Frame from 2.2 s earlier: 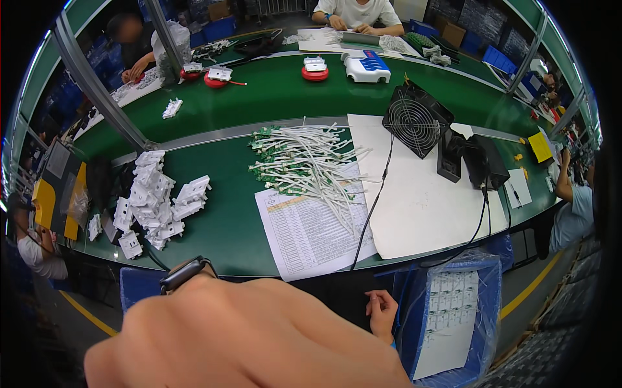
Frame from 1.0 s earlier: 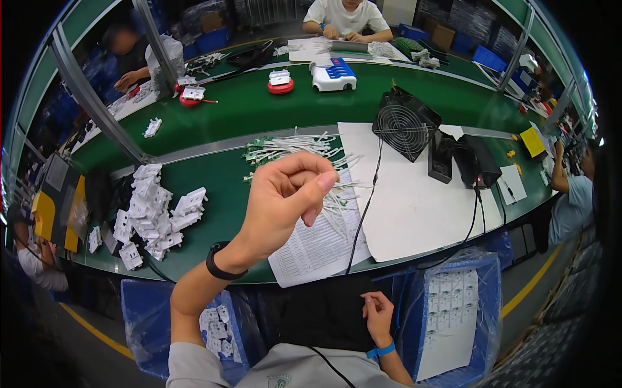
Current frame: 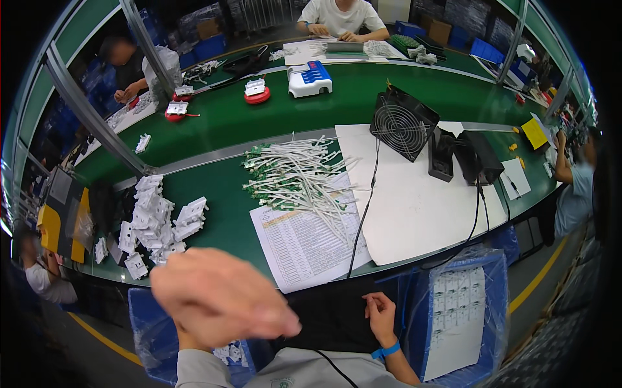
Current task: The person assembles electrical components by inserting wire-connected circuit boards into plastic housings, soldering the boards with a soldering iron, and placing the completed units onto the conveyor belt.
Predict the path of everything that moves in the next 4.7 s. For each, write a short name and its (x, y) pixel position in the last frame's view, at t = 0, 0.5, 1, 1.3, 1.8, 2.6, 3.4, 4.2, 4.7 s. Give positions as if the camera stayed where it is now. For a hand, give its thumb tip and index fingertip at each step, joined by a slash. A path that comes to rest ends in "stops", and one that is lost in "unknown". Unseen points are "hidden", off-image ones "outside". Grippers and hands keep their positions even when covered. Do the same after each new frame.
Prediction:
left hand: (275, 326)/(264, 317) outside unknown

